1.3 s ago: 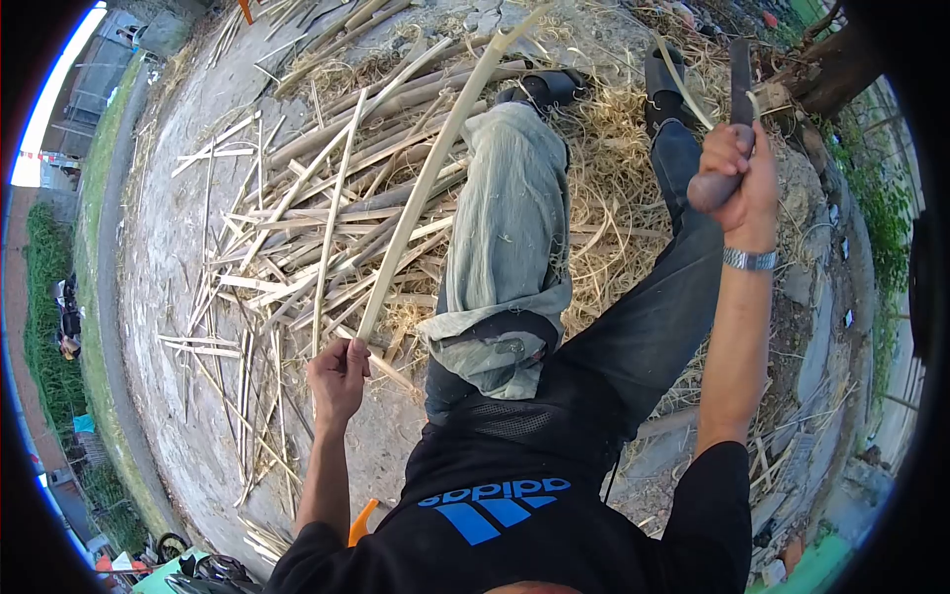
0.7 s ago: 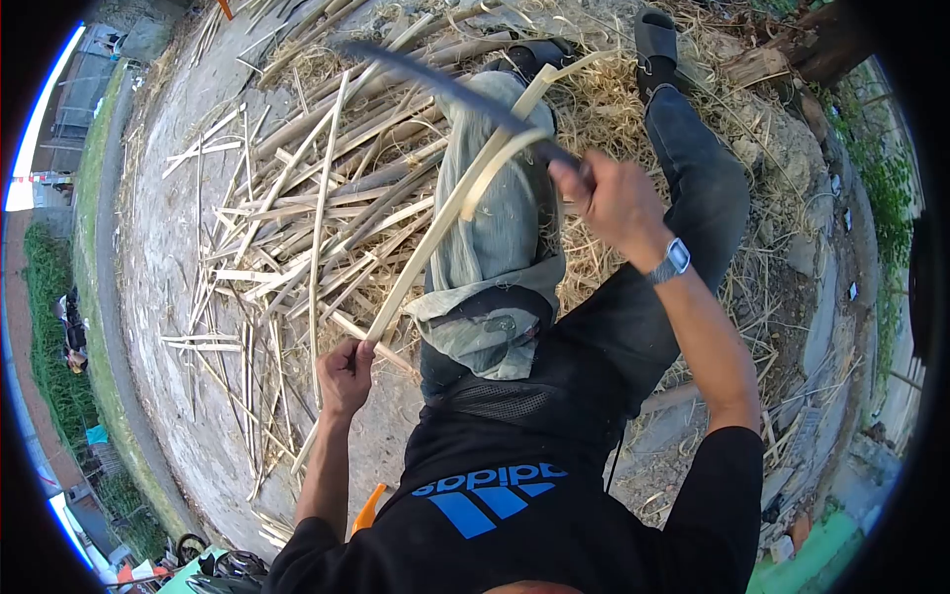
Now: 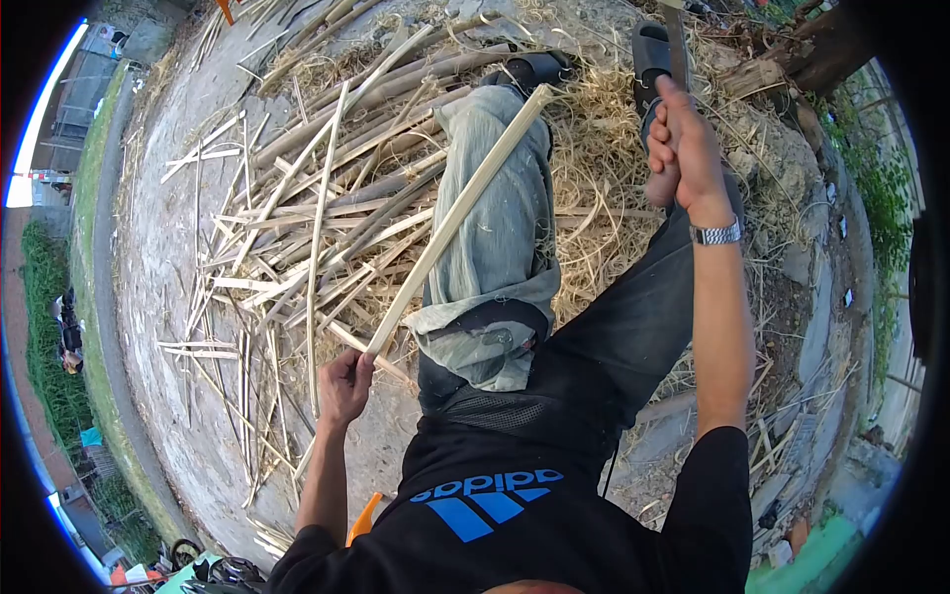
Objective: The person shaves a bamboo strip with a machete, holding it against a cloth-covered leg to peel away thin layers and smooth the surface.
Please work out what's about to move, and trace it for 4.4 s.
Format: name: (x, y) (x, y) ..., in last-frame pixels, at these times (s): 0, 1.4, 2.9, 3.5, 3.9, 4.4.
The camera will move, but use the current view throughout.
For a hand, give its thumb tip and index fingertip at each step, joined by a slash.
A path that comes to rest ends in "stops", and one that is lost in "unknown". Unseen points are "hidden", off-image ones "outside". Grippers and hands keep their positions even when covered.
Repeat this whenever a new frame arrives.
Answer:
long dark machete: (678, 67) (617, 98) (633, 55) (521, 77) (609, 72) (554, 82)
long pale bamboo strip: (439, 241) (431, 234) (458, 272) (455, 275) (461, 276) (431, 275)
left hand: (369, 349)/(368, 365) (396, 317)/(392, 330) (435, 319)/(432, 327) (439, 314)/(436, 321) (437, 331)/(433, 338) (411, 285)/(406, 308)
right hand: (669, 78)/(660, 111) (595, 134)/(595, 158) (642, 80)/(630, 120) (550, 115)/(574, 126) (614, 71)/(630, 99) (606, 144)/(602, 166)

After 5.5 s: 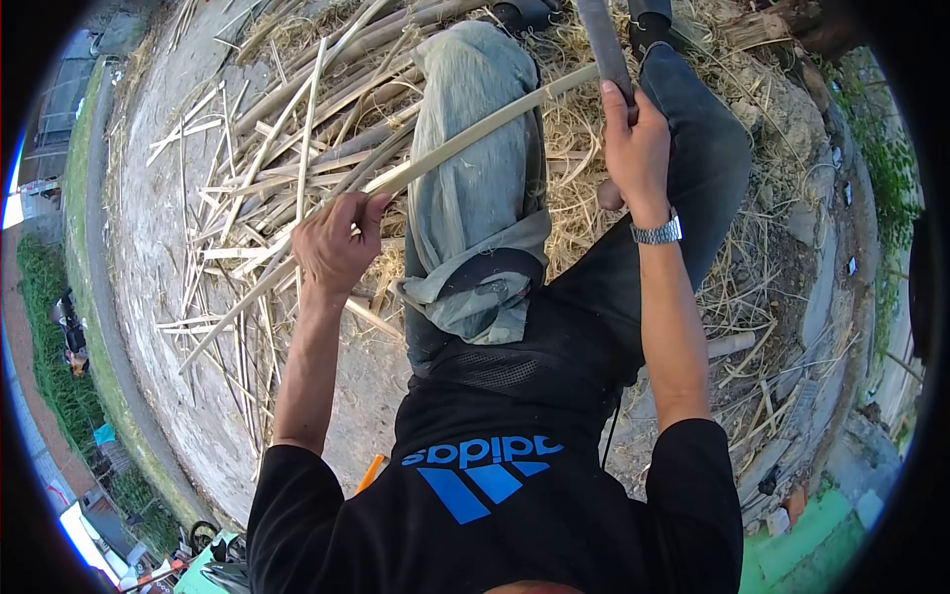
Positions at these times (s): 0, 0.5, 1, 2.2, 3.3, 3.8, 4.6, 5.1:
long dark machete: (607, 49) (537, 77) (574, 66) (651, 46) (498, 62) (425, 76) (560, 42) (676, 16)
long pale bamboo strip: (401, 175) (402, 181) (424, 168) (460, 142) (497, 118) (522, 114) (501, 109) (515, 107)
left hand: (379, 187)/(369, 198) (312, 255)/(300, 237) (299, 245)/(295, 241) (249, 273)/(246, 266) (334, 214)/(329, 206) (386, 184)/(374, 174) (332, 226)/(332, 223) (329, 210)/(330, 203)
right hand: (589, 90)/(598, 113) (555, 131)/(569, 150) (577, 114)/(588, 132) (641, 94)/(640, 119) (531, 124)/(548, 142) (493, 159)/(517, 169) (571, 101)/(586, 125) (669, 68)/(665, 83)

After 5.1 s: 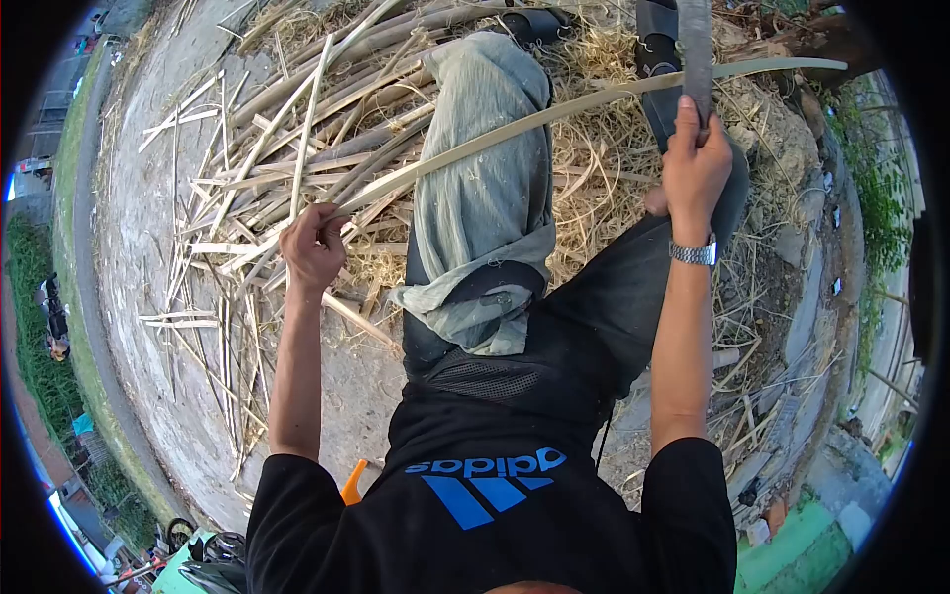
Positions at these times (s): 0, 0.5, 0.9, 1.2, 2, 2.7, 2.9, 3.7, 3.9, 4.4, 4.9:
long dark machete: (695, 48) (599, 61) (429, 114) (669, 87) (788, 311) (790, 534) (794, 521) (641, 63) (635, 63) (665, 89) (601, 71)
long pale bamboo strip: (527, 122) (529, 116) (555, 126) (485, 89) (461, 110) (460, 111) (461, 112) (540, 145) (549, 136) (496, 119) (516, 136)
left hand: (332, 212)/(334, 205) (335, 210)/(335, 203) (367, 208)/(367, 200) (384, 212)/(381, 205) (391, 220)/(389, 219) (392, 215)/(390, 213) (387, 216)/(379, 210) (451, 235)/(446, 216) (454, 233)/(448, 216) (386, 205)/(378, 213) (338, 201)/(328, 221)
right hand: (684, 97)/(677, 111) (604, 110)/(617, 134) (495, 179)/(518, 187) (639, 188)/(629, 193) unknown

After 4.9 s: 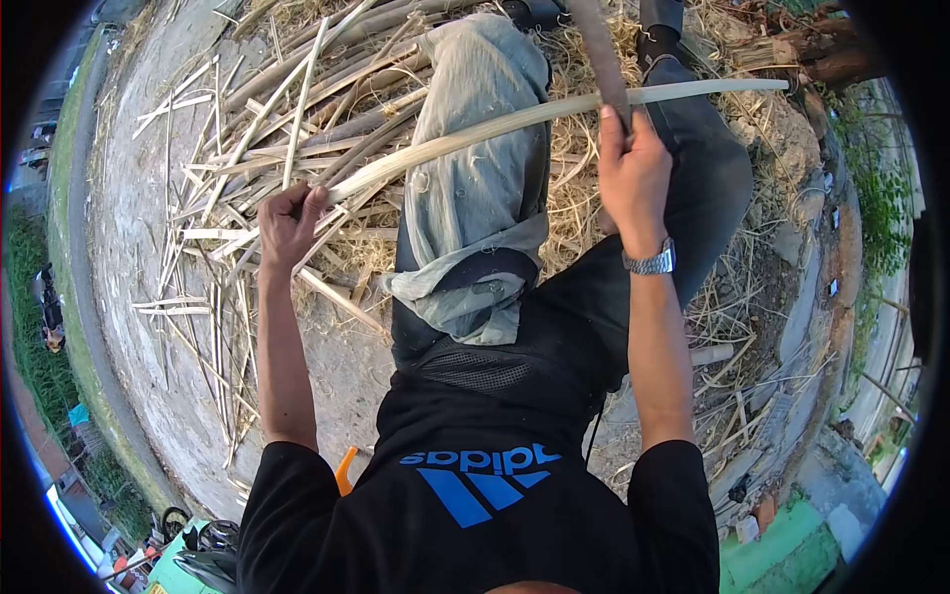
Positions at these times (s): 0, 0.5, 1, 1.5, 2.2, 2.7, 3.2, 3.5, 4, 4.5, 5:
long dark machete: (603, 56) (527, 69) (401, 93) (548, 58) (661, 36) (564, 54) (437, 119) (388, 152) (418, 177) (490, 60) (422, 108)
long pale bamboo strip: (512, 120) (557, 110) (570, 109) (522, 110) outside (374, 161) (415, 173) (428, 161) (430, 165) (420, 176) (432, 175)
left hand: (327, 185)/(318, 206) (340, 177)/(329, 202) (390, 157)/(378, 181) (388, 151)/(363, 178) (568, 184)/(561, 179) (351, 162)/(337, 155) (415, 181)/(411, 196) (412, 187)/(415, 177) (416, 195)/(414, 180) (422, 190)/(415, 205) (420, 192)/(414, 205)
right hand: (603, 106)/(611, 131) (544, 136)/(556, 153) (473, 168)/(497, 176) (565, 141)/(573, 159) (599, 188)/(624, 171) (620, 164)/(638, 149) (512, 188)/(540, 181) (471, 240)/(502, 204) (512, 238)/(537, 221) (540, 134)/(563, 142) (504, 168)/(539, 159)

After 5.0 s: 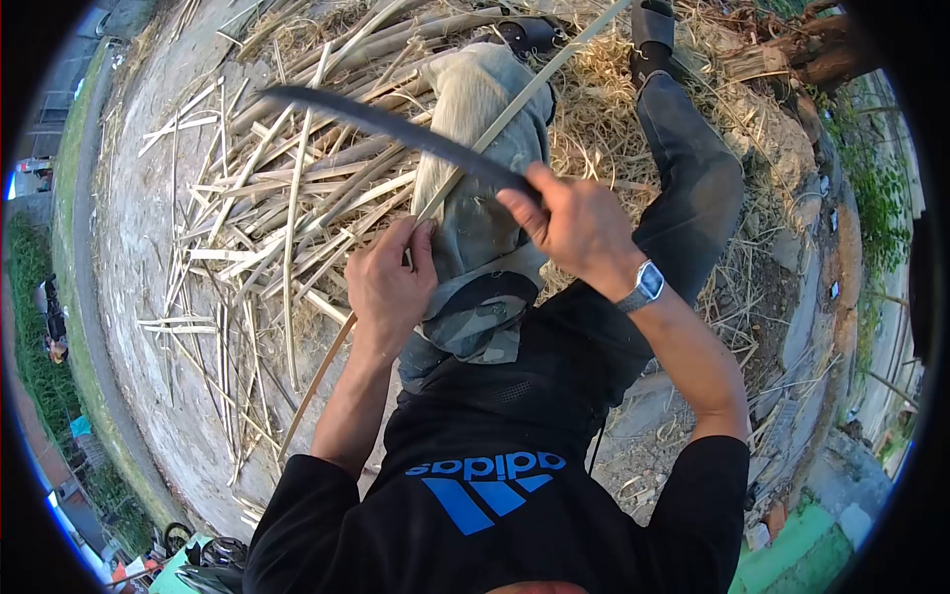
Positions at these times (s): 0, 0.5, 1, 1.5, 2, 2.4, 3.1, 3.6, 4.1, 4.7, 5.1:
long dark machete: (425, 140) (506, 67) (418, 126) (402, 154) (397, 163) (427, 127) (446, 86) (461, 100) (416, 153) (441, 121) (493, 13)
long pale bamboo strip: (435, 203) (443, 214) (456, 143) (432, 183) (460, 166) (442, 184) (427, 200) (422, 211) (423, 210) (424, 209) (418, 180)
left hand: (424, 220)/(419, 232) (399, 261)/(394, 260) (420, 185)/(425, 217) (363, 261)/(373, 270) (438, 185)/(443, 211) (419, 210)/(428, 233) (406, 238)/(416, 263) (377, 288)/(387, 310) unknown
right hand: (502, 196)/(536, 186) (576, 133)/(598, 148) (517, 194)/(540, 191) (478, 214)/(513, 207) (481, 205)/(522, 200) (507, 171)/(540, 162) (506, 162)/(538, 155) (527, 147)/(557, 146) (502, 168)/(540, 151) (543, 128)/(577, 129) (558, 69)/(588, 77)

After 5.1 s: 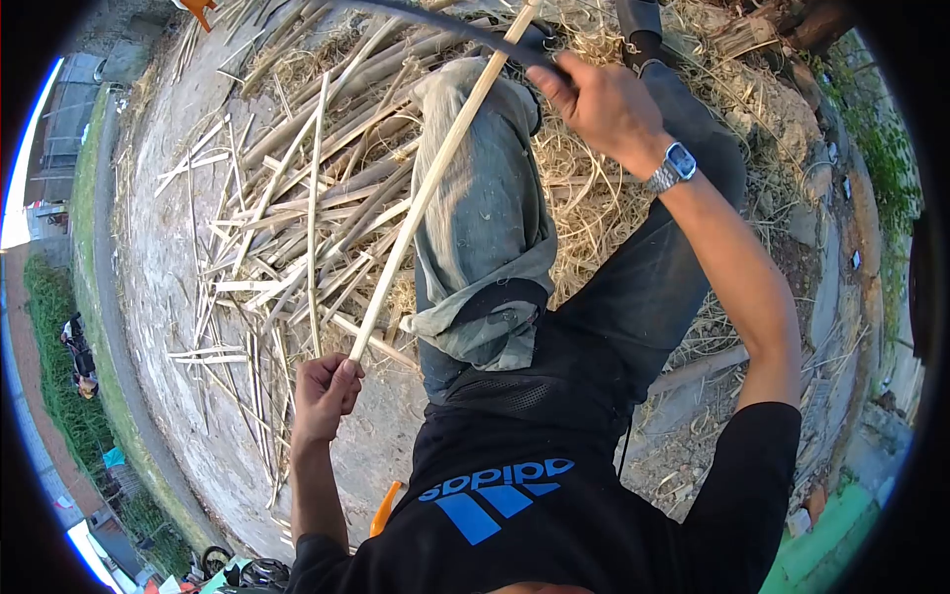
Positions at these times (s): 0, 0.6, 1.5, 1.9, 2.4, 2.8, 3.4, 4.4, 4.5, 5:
long dark machete: (468, 30) (715, 2) (522, 45) (416, 186) (512, 80) (572, 93) (409, 188) (676, 5) (611, 39) (441, 139)
long pale bamboo strip: (422, 199) (420, 191) (407, 257) (416, 280) (437, 288) (422, 275) (438, 250) (369, 286) (377, 277) (425, 276)
left hand: (348, 356)/(357, 374) (324, 357)/(331, 374) (402, 269)/(402, 275) (413, 291)/(410, 312) (441, 290)/(424, 318) (427, 277)/(412, 303) (447, 245)/(432, 278) (366, 297)/(359, 323) (374, 286)/(364, 312) (431, 277)/(421, 301)
right hand: (537, 75)/(570, 77) (721, 7)/(707, 43) (488, 114)/(525, 108) (494, 225)/(535, 207) (540, 123)/(589, 144) (583, 144)/(602, 174) (483, 246)/(539, 236) (683, 28)/(671, 97) (633, 80)/(630, 141) (506, 185)/(559, 193)

